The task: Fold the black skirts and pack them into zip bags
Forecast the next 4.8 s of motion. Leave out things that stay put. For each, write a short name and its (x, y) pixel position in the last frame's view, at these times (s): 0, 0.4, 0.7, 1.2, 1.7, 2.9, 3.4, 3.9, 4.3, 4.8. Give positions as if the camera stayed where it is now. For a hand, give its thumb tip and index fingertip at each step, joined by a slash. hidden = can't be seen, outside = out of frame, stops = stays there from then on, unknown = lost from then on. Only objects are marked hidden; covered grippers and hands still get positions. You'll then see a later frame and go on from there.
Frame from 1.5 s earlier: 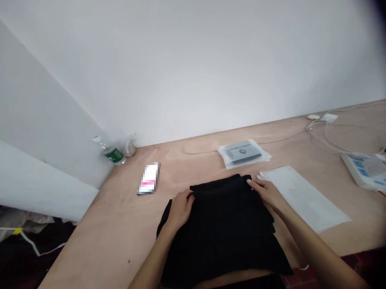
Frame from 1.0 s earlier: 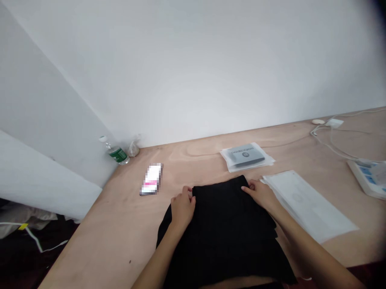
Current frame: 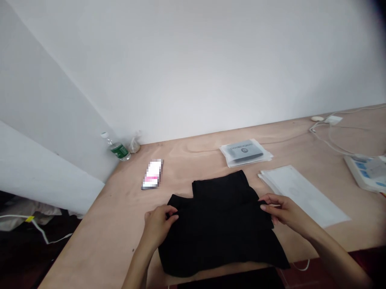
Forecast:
black fabric garment: (245, 151) (245, 151) (245, 151) (245, 151) (245, 151) (245, 151) (241, 180) (234, 225) (229, 237) (211, 227)
frosted zip bag: (245, 152) (245, 152) (245, 152) (245, 152) (245, 152) (245, 152) (241, 180) (235, 225) (231, 237) (213, 228)
left hand: (175, 216)/(176, 213) (163, 253)/(165, 246) (165, 242)/(163, 239) (196, 221)/(191, 204) (173, 201)/(171, 199) (207, 215)/(200, 197) (236, 239)/(228, 208) (199, 194)/(198, 183) (207, 192)/(207, 203) (188, 189)/(188, 199)
right hand: (263, 206)/(259, 205) (282, 234)/(281, 241) (281, 248)/(270, 243) (236, 216)/(234, 196) (228, 215)/(230, 195) (236, 200)/(237, 186) unknown

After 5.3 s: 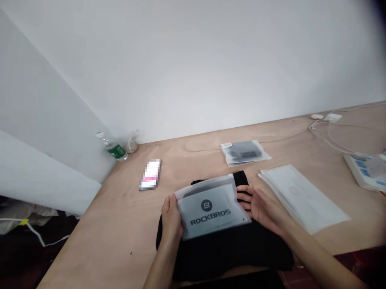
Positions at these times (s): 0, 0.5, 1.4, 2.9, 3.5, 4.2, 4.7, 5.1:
black fabric garment: (209, 210) (231, 213) (208, 203) (229, 221) (224, 227) (217, 228) (222, 228) (222, 225)
frosted zip bag: (210, 209) (231, 213) (284, 188) (301, 196) stops
left hand: (174, 194)/(180, 198) (199, 205)/(199, 197) (200, 213)/(201, 204) (201, 212)/(191, 191) (205, 224)/(200, 204) (160, 232)/(152, 223) (183, 204)/(194, 200) (196, 191)/(197, 192)
right hand: (250, 187)/(239, 191) (240, 208)/(236, 199) (306, 180)/(300, 180) (257, 199)/(247, 193) (252, 215)/(246, 190) (257, 213)/(248, 196) (258, 199)/(251, 191) (252, 182)/(249, 179)

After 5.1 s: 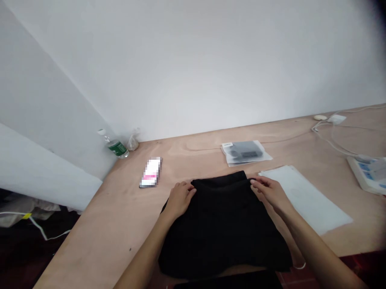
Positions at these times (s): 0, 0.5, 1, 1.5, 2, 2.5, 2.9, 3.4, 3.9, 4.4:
left hand: (195, 190)/(197, 192) (194, 184)/(193, 192) (182, 203)/(183, 204) (162, 245)/(169, 247) (163, 228)/(161, 222) (187, 216)/(183, 199) (203, 223)/(193, 202) (208, 193)/(204, 182) (205, 193)/(200, 182) (227, 219)/(222, 200)
right hand: (253, 183)/(250, 180) (245, 175)/(248, 182) (256, 197)/(257, 195) (287, 239)/(286, 247) (240, 235)/(237, 211) (224, 226)/(226, 199) (225, 218)/(226, 196) (217, 193)/(221, 178) (230, 183)/(237, 172) (238, 155)/(235, 156)

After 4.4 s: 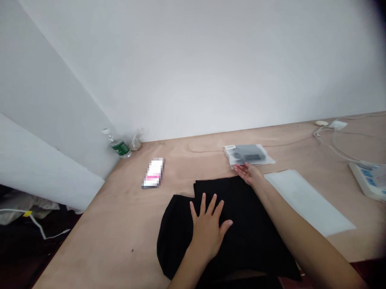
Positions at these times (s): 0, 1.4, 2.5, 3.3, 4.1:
black fabric garment: (249, 155) (226, 231) (238, 215) (212, 215) (229, 207)
frosted zip bag: (249, 155) (227, 233) (238, 214) (303, 190) (307, 199)
left hand: (231, 221)/(225, 202) (201, 194)/(201, 204) (226, 218)/(224, 204) (210, 208)/(214, 209) (223, 213)/(223, 208)
right hand: (241, 158)/(238, 158) (234, 203)/(241, 211) (247, 206)/(242, 196) (315, 177)/(322, 184) (232, 207)/(223, 195)

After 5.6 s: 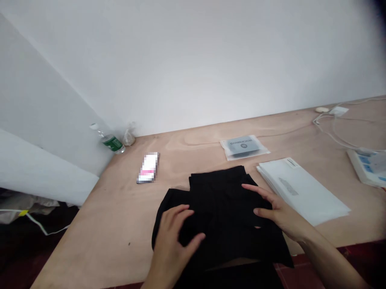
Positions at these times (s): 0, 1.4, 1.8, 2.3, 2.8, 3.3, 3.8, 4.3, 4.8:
black fabric garment: (222, 210) (222, 214) (222, 212) (223, 211) (221, 214) (219, 219) stops
left hand: (198, 230)/(193, 214) (196, 183)/(196, 184) (197, 176)/(194, 186) (195, 172)/(193, 181) (184, 202)/(184, 199) (162, 257)/(169, 264) (213, 237)/(202, 202) (213, 194)/(211, 175) (207, 183)/(200, 172)
right hand: (256, 211)/(244, 185) (257, 192)/(242, 177) (248, 170)/(244, 171) (249, 174)/(250, 173) (259, 199)/(261, 196) (297, 243)/(306, 260) (228, 221)/(229, 196) (218, 195)/(215, 180) (222, 179)/(232, 166)

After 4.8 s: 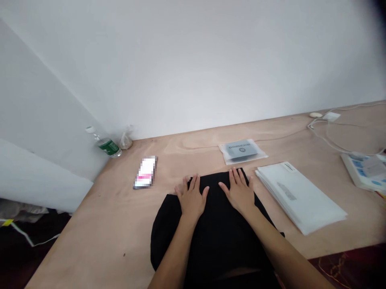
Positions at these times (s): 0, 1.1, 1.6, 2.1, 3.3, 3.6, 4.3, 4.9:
black fabric garment: (242, 151) (242, 151) (236, 203) (234, 239) (231, 187) (229, 200) (212, 190) (212, 197)
frosted zip bag: (242, 152) (242, 152) (237, 203) (236, 241) (232, 187) (231, 201) (299, 173) (314, 199)
left hand: (207, 187)/(199, 176) (193, 205)/(183, 192) (177, 185)/(178, 177) (214, 190)/(209, 204) (206, 205)/(209, 205) (214, 207)/(211, 195) (203, 202)/(203, 192) (212, 212)/(229, 212)
right hand: (221, 183)/(231, 170) (248, 153)/(245, 153) (245, 171)/(253, 180) (217, 186)/(221, 194) (243, 191)/(237, 182) (243, 207)/(236, 192) (315, 163)/(313, 168) (268, 187)/(262, 179)

